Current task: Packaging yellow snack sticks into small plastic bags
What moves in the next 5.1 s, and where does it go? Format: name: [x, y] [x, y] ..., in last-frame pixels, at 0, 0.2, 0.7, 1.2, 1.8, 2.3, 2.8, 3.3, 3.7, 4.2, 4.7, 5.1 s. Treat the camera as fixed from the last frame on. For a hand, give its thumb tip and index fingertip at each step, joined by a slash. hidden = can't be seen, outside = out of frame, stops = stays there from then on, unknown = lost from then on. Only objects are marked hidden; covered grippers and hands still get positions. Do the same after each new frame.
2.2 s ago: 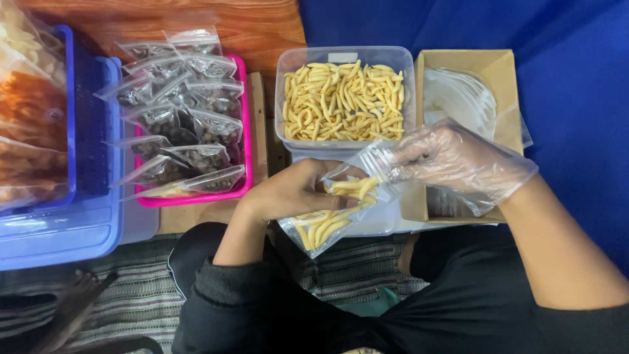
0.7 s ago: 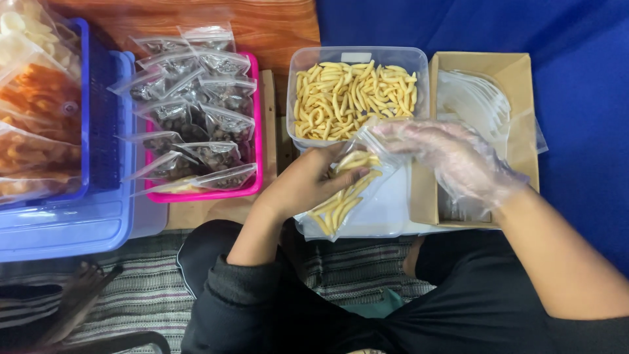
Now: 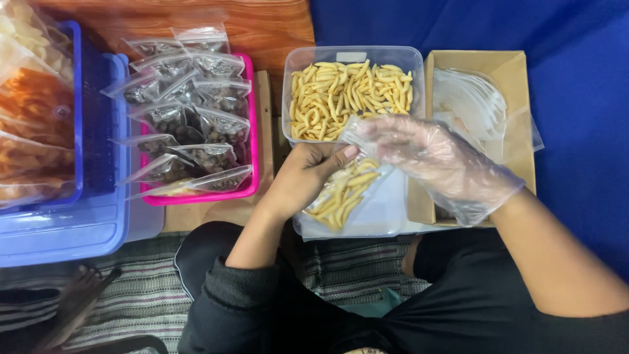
small zip bag of yellow snack sticks: [349, 180] [349, 176] [355, 165] [352, 162] [363, 163] [361, 152] [353, 162] [350, 156] [347, 132] [312, 119] [310, 122] [324, 127]
left hand: [349, 152]/[351, 168] [354, 145]/[357, 164] [354, 140]/[354, 159] [346, 138]/[348, 157] [368, 163]/[375, 151] [373, 175]/[369, 163] [361, 151]/[364, 164] [345, 129]/[358, 147] [377, 158]/[339, 97] [345, 137]/[286, 76] [340, 139]/[288, 82] [349, 147]/[304, 90]
right hand: [374, 152]/[358, 125] [379, 140]/[357, 120] [378, 154]/[367, 118] [396, 135]/[371, 107] [399, 155]/[381, 96] [383, 151]/[377, 92] [372, 148]/[361, 97] [373, 154]/[370, 83] [367, 135]/[365, 84] [391, 84]/[376, 62] [366, 133]/[364, 119] [373, 132]/[373, 134]

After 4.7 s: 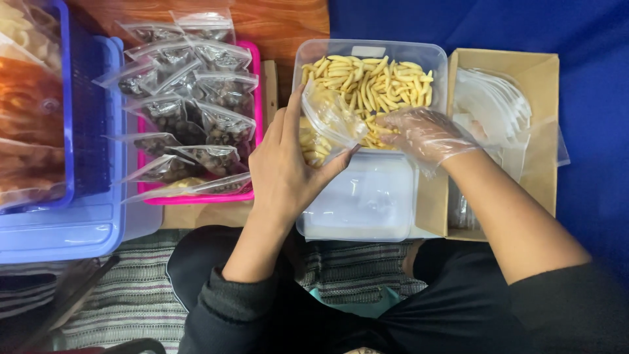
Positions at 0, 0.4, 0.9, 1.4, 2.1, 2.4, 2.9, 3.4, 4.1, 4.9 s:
small zip bag of yellow snack sticks: [324, 130] [338, 135] [349, 139] [362, 146] [358, 150] [365, 159] [371, 162] [363, 159] [362, 160] [378, 166]
left hand: [355, 150]/[302, 85] [364, 158]/[319, 93] [374, 156]/[331, 98] [387, 162]/[349, 101] [387, 169]/[355, 107] [384, 174]/[369, 113] [390, 181]/[374, 114] [391, 172]/[357, 111] [408, 187]/[365, 112] [388, 151]/[380, 162]
right hand: [380, 135]/[377, 119] [386, 134]/[386, 136] [410, 104]/[418, 100] [413, 114]/[416, 113] [389, 147]/[388, 136] [385, 159]/[381, 152] [392, 166]/[384, 157] [385, 157]/[378, 141] [386, 157]/[373, 132] [398, 148]/[392, 118]

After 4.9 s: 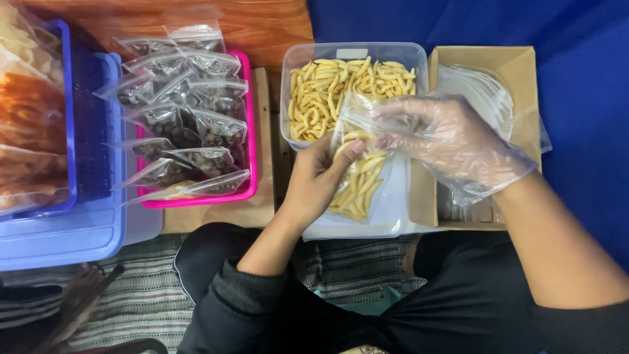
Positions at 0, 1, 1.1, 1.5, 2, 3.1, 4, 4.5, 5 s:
small zip bag of yellow snack sticks: [360, 157] [368, 160] [368, 163] [365, 159] [367, 169] [371, 157] [371, 166] [367, 172] [353, 157]
left hand: [367, 142]/[362, 154] [358, 148]/[368, 152] [359, 148]/[353, 172] [354, 138]/[330, 169] [358, 137]/[361, 144] [377, 141]/[368, 151] [360, 139]/[363, 151] [358, 143]/[357, 149] [370, 153]/[352, 133]
right hand: [377, 139]/[371, 112] [377, 146]/[388, 69] [378, 151]/[382, 82] [378, 134]/[369, 116] [375, 134]/[373, 118] [367, 127]/[373, 124] [385, 142]/[384, 133] [377, 141]/[374, 124] [367, 145]/[367, 124]

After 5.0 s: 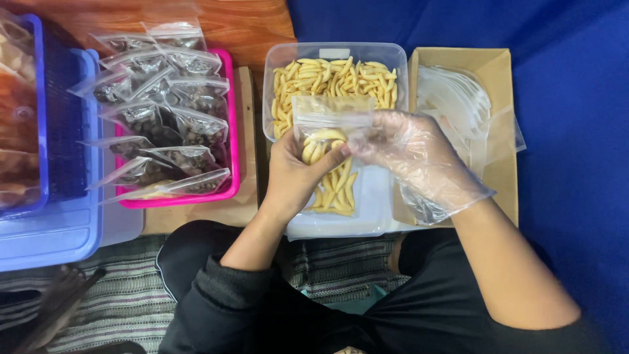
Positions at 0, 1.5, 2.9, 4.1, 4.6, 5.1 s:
small zip bag of yellow snack sticks: [331, 155] [262, 148] [307, 163] [317, 167] [316, 168] [312, 175]
yellow snack stick: hidden hidden [353, 105] [359, 118] [354, 126] [350, 152]
left hand: [347, 151]/[330, 132] [284, 127]/[265, 128] [289, 126]/[281, 157] [303, 133]/[285, 163] stops
right hand: [343, 144]/[345, 123] [343, 118]/[329, 110] [362, 93]/[366, 78] [373, 104]/[372, 100] [370, 112]/[365, 104] [369, 132]/[353, 143]

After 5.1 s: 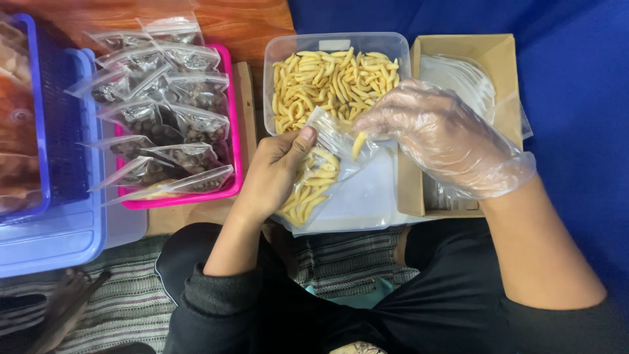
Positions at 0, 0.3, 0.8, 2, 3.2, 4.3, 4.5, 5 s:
small zip bag of yellow snack sticks: [318, 169] [318, 169] [318, 174] [317, 166] [312, 157] [315, 159] [316, 157] [321, 166]
yellow snack stick: [359, 144] [352, 152] [345, 170] [341, 157] [336, 150] [333, 148] [335, 151] [348, 148]
left hand: [312, 130]/[288, 161] [310, 129]/[289, 162] [315, 132]/[290, 166] [303, 124]/[284, 158] [293, 117]/[307, 140] [296, 124]/[305, 152] [297, 123]/[304, 153] [336, 146]/[332, 137]
right hand: [378, 123]/[361, 134] [374, 136]/[354, 134] [359, 162]/[347, 157] [358, 149]/[353, 137] [345, 133]/[345, 125] [339, 136]/[335, 118] [342, 136]/[343, 123] [358, 120]/[352, 119]

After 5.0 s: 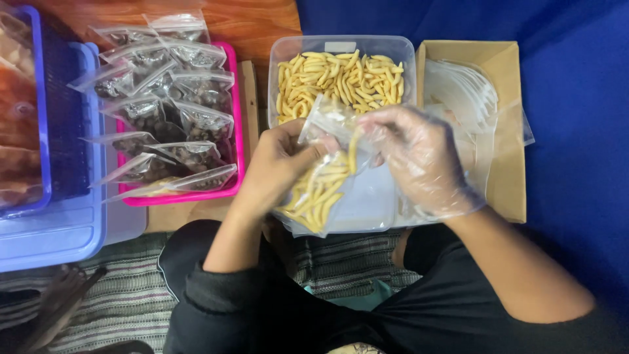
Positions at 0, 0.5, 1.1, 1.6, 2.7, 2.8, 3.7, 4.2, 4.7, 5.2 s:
left hand: [342, 148]/[337, 139] [353, 189]/[346, 160] [358, 184]/[349, 163] [350, 184]/[341, 164] [354, 188]/[346, 167] [352, 181]/[339, 163] [361, 171]/[348, 151] [360, 169]/[349, 156] [357, 168]/[349, 147] [355, 172]/[349, 152]
right hand: [364, 123]/[359, 121] [371, 139]/[377, 127] [374, 133]/[366, 129] [368, 133]/[370, 129] [367, 140]/[373, 131] [370, 130]/[376, 127] [371, 124]/[371, 121] [374, 118]/[373, 117] [378, 126]/[380, 120] [372, 140]/[365, 137]

